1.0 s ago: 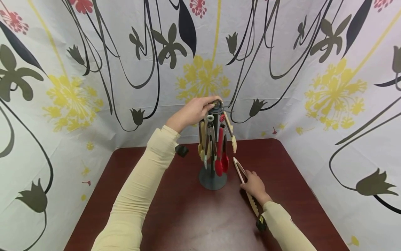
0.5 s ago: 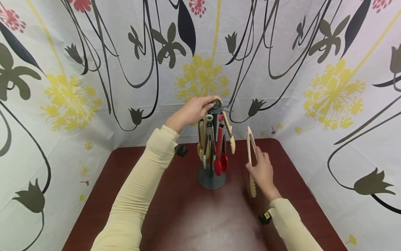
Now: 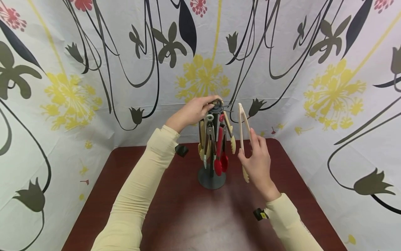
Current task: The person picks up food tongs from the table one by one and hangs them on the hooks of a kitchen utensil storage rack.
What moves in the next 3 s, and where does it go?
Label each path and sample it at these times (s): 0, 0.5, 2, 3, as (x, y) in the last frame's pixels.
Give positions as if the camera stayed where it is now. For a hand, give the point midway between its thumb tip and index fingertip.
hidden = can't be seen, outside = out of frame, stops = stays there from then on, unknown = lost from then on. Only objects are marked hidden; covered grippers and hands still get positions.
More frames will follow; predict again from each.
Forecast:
beige wooden tongs: (245, 143) (239, 139) (232, 142) hidden
right hand: (250, 139) (245, 140) (236, 142) unknown

